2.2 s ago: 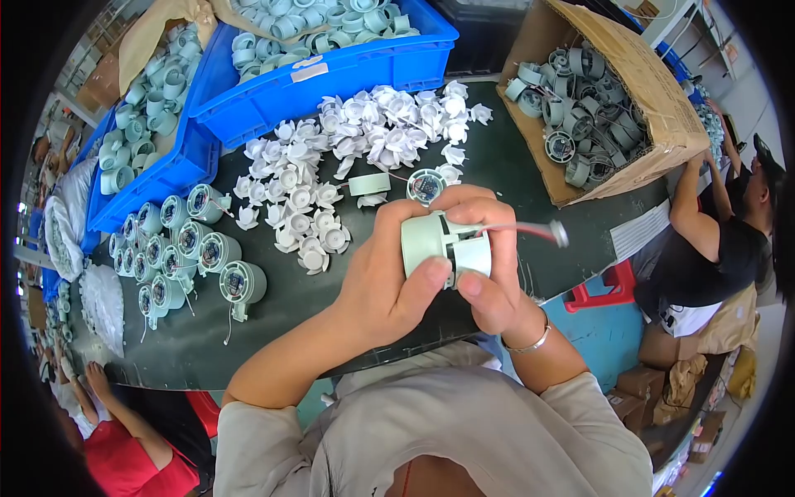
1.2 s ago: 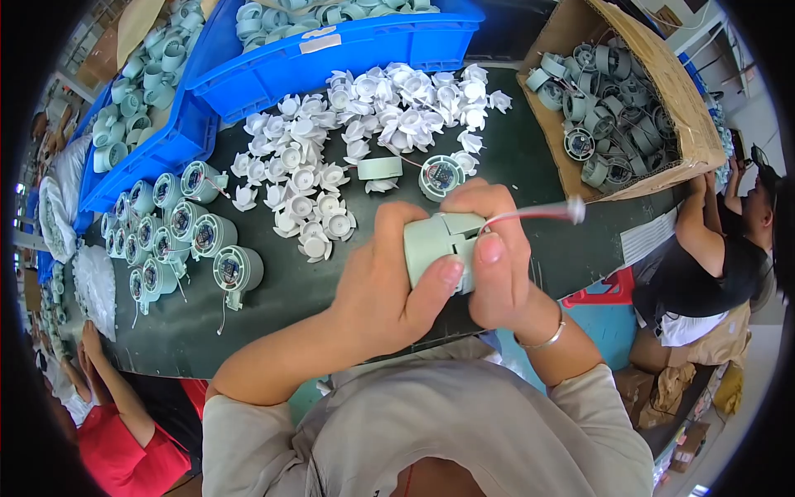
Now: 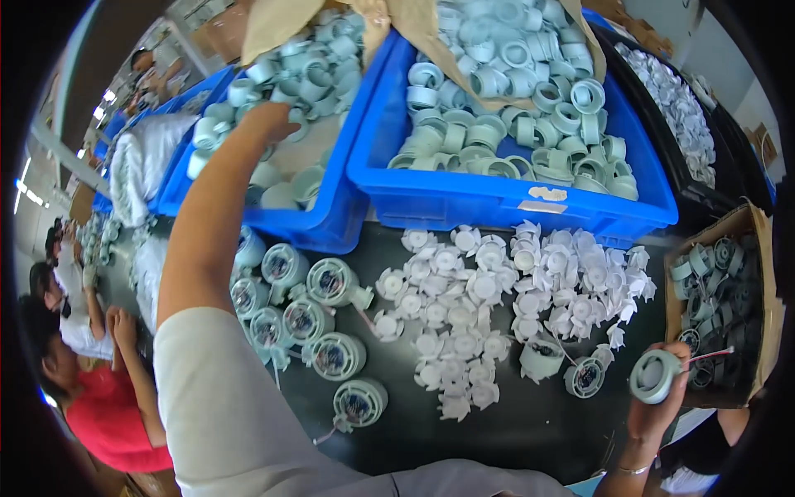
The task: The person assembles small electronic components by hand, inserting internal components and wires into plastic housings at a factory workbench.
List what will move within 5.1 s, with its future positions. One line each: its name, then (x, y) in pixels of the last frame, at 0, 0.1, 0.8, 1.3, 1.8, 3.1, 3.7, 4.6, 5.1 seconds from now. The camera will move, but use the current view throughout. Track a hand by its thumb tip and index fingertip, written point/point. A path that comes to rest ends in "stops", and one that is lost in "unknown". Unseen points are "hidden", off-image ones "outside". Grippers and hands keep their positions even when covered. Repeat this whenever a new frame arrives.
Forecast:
mint motor base with wire: (672, 369) (674, 357) (600, 437) (571, 492) outside (270, 405) stops
mint ring cover: (652, 376) (659, 367) (589, 435) hidden hidden hidden hidden hidden hidden
mint outer housing with tab: hidden hidden (534, 407) (551, 473) (540, 495) (279, 401) stops
mint wired motor base with impeller: (585, 376) (585, 376) (585, 376) (585, 376) (585, 376) (607, 417) (625, 395) (648, 388) (611, 444)
mint ring cover: hidden hidden hidden hidden hidden hidden hidden (611, 288) (575, 439)
left hand: (299, 130)/(287, 114) (298, 130)/(284, 119) (553, 393)/(577, 383) (580, 440)/(586, 464) (571, 463)/(578, 483) (421, 358)/(405, 317) (463, 131)/(476, 104) (600, 297)/(622, 246) (563, 425)/(603, 408)
right hand: (688, 372)/(669, 349) (695, 364)/(675, 345) (581, 477)/(611, 417) outside/(576, 485) outside (595, 430)/(623, 397) (649, 408)/(644, 361) (677, 398)/(661, 359) (595, 459)/(624, 417)

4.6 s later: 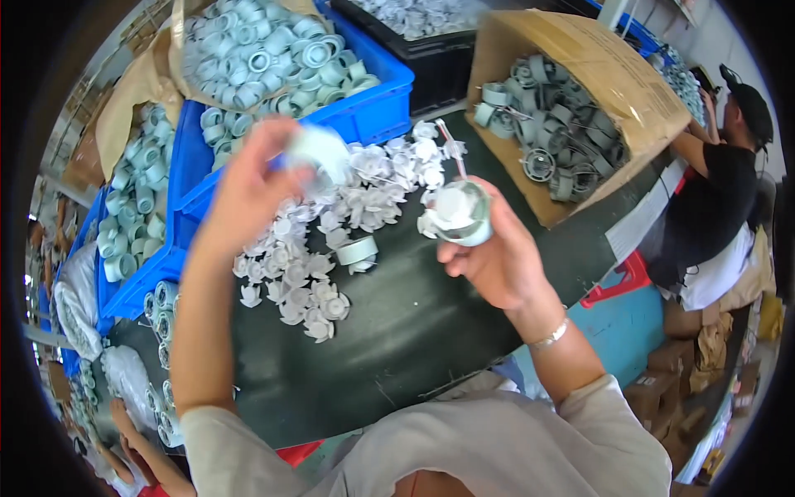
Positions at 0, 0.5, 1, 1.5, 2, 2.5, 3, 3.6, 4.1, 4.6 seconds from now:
mint wired motor base with impeller: (461, 212) (438, 276) (457, 290) (467, 327) (478, 360) (479, 273) (490, 214) (405, 282) (467, 326) (320, 350)
mint ring cover: (318, 159) (405, 293) (423, 308) (438, 341) (439, 375) (451, 298) (460, 224) hidden hidden hidden
mint outer housing with tab: hidden hidden hidden hidden hidden hidden hidden (384, 289) (437, 333) (449, 344)
left hand: (308, 170)/(304, 130) (387, 286)/(395, 249) (437, 338)/(408, 289) (447, 366)/(429, 317) (453, 394)/(423, 346) (313, 293)/(287, 250) (176, 239)/(163, 216) (343, 269)/(357, 249) (397, 291)/(434, 304) (420, 305)/(454, 323)
right hand: (500, 200)/(461, 183) (423, 298)/(425, 245) (468, 288)/(441, 263) (487, 354)/(449, 294) (480, 416)/(457, 346) (476, 255)/(450, 255) (482, 183)/(468, 194) (380, 310)/(368, 254) (465, 365)/(424, 307) (446, 371)/(421, 337)

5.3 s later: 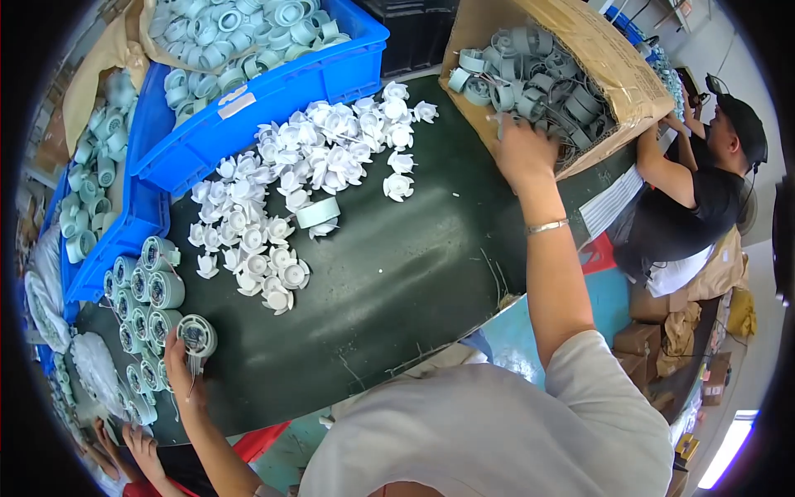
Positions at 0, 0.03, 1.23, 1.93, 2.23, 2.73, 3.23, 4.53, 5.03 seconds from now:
mint wired motor base with impeller: (194, 334) (189, 330) (177, 316) stops
mint outer housing with tab: (199, 338) (196, 334) (186, 313) stops
mint motor base with wire: hidden hidden (471, 190) (372, 288) (357, 307) (364, 297) (428, 170) (428, 274) (401, 259)
white plastic impeller: hidden hidden (383, 178) (328, 297) (341, 314) (383, 228) (415, 166) hidden hidden
mint ring cover: hidden hidden hidden hidden hidden hidden hidden (395, 290) (386, 277)
left hand: (175, 341)/(179, 327) (170, 337)/(172, 326) (391, 195)/(375, 164) (294, 243)/(341, 208) (299, 250)/(354, 208) (315, 230)/(357, 204) (244, 77)/(224, 84) (431, 315)/(389, 247) (423, 303)/(368, 253)
right hand: (502, 146)/(509, 118) (506, 144)/(513, 115) (495, 169)/(475, 156) (374, 314)/(353, 249) (365, 325)/(338, 274) (363, 309)/(344, 268) (451, 157)/(427, 141) (443, 298)/(401, 239) (413, 251)/(389, 240)

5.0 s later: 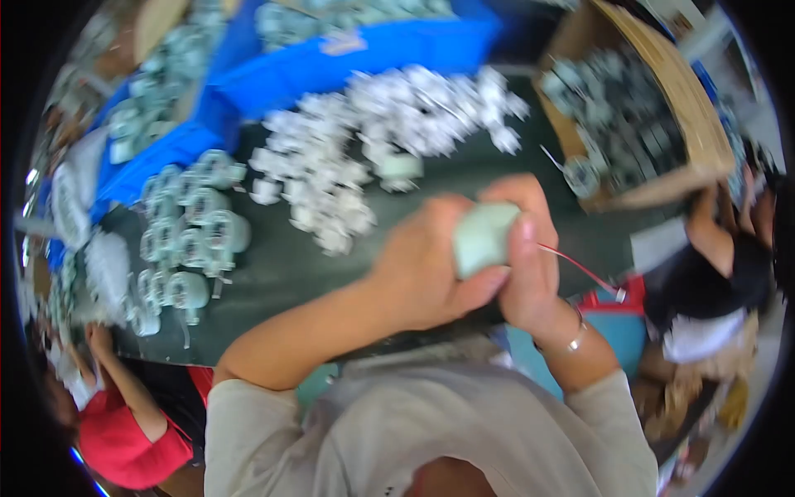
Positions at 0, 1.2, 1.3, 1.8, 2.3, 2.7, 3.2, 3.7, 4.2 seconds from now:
mint motor base with wire: (502, 226) (496, 140) (476, 155) (532, 247) (523, 262) (574, 254) (631, 252) (634, 270) (511, 281)
mint ring cover: (475, 242) (461, 162) (446, 155) (513, 249) (500, 262) (518, 252) (609, 244) (596, 267) hidden
mint outer housing with tab: hidden (276, 77) (389, 155) (451, 244) (436, 256) (407, 238) (435, 257) (398, 208) (474, 279)
mint ring cover: hidden hidden hidden hidden hidden (417, 239) (462, 302) (481, 153) (481, 153)
left hand: (500, 277)/(465, 215) (236, 72)/(270, 47) (417, 183)/(364, 93) (478, 285)/(443, 179) (470, 313)/(423, 192) (311, 206)/(429, 175) (437, 283)/(448, 235) (450, 247)/(396, 156) (499, 319)/(472, 226)
right hand: (519, 221)/(492, 207) (511, 149)/(492, 120) (468, 158)/(466, 111) (565, 276)/(502, 181) (560, 307)/(487, 192) (642, 275)/(547, 183) (680, 260)/(637, 202) (658, 271)/(619, 229) (536, 320)/(481, 214)

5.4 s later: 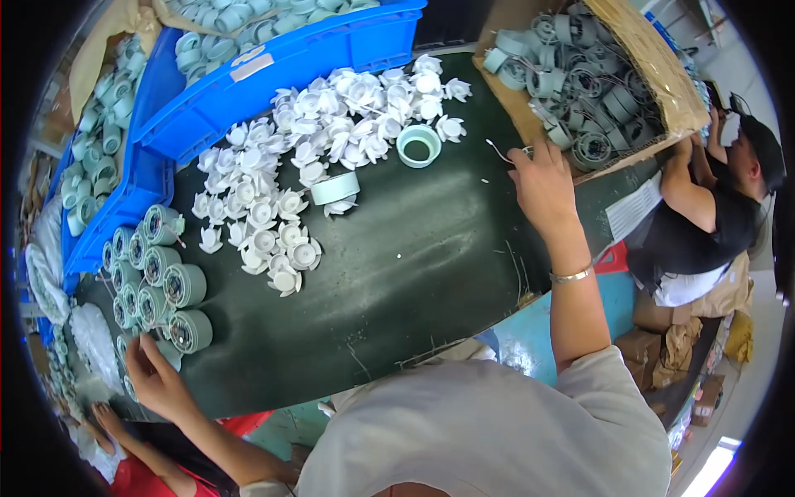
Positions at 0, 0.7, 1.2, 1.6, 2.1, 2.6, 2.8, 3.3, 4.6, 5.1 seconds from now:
mint ring cover: (419, 145) (419, 145) (419, 145) (419, 145) (419, 145) (419, 145) (419, 145) hidden (454, 330) (477, 240)
mint motor base with wire: (532, 155) (499, 189) (454, 283) (445, 266) (453, 295) (440, 316) (452, 286) (538, 210) (497, 325) (497, 219)
white plastic impeller: hidden (320, 126) (425, 281) (419, 275) (407, 283) (464, 249) (481, 239) (513, 218) hidden hidden
left hand: (143, 340)/(135, 334) (322, 123)/(316, 112) (337, 209)/(399, 172) (369, 222)/(437, 204) (329, 234)/(403, 188) (385, 370)/(424, 219) (450, 307)/(454, 220) (424, 170)/(440, 145) (456, 344)/(452, 301) (383, 269)/(372, 181)
right hand: (520, 171)/(517, 159) (497, 196)/(498, 170) (496, 299)/(460, 210) (516, 270)/(467, 194) (504, 325)/(462, 249) (461, 329)/(451, 277) (466, 266)/(443, 243) (560, 188)/(529, 183) (515, 321)/(491, 281) (531, 191)/(472, 192)

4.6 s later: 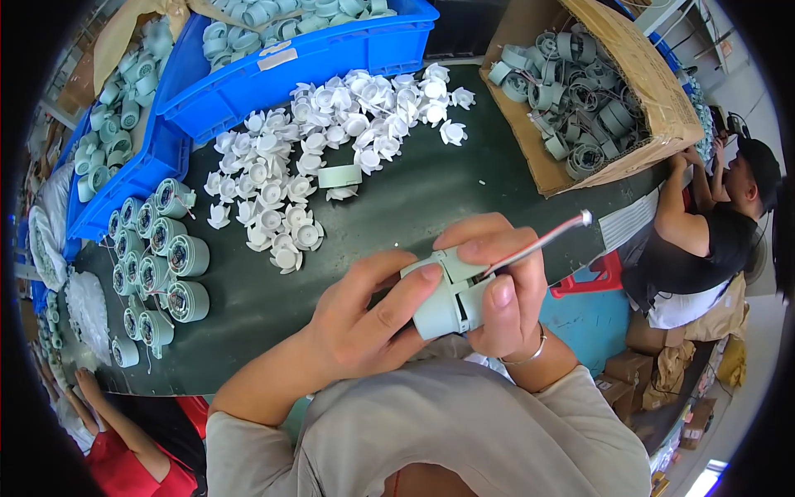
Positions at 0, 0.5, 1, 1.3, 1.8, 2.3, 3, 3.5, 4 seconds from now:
mint ring cover: (434, 298) (463, 224) (496, 180) (493, 163) (448, 173) (445, 165) hidden hidden hidden
mint motor base with wire: (470, 283) (484, 208) (514, 167) (513, 153) (475, 156) (472, 155) (406, 163) (430, 240) (350, 246)
mint outer housing with tab: hidden hidden hidden hidden hidden hidden (365, 182) (388, 266) (324, 250)
left hand: (438, 322)/(432, 268) (374, 247)/(369, 164) (131, 110)/(127, 103) (152, 92)/(139, 77) (125, 96)/(122, 87) (156, 105)/(150, 75) (370, 220)/(378, 215) (434, 330)/(369, 209) (340, 275)/(312, 224)
right hand: (489, 286)/(467, 249) (514, 180)/(462, 183) (537, 141)/(505, 151) (531, 127)/(506, 136) (498, 132)/(466, 135) (487, 131)/(468, 139) (411, 149)/(404, 131) (487, 279)/(412, 192) (327, 296)/(315, 208)

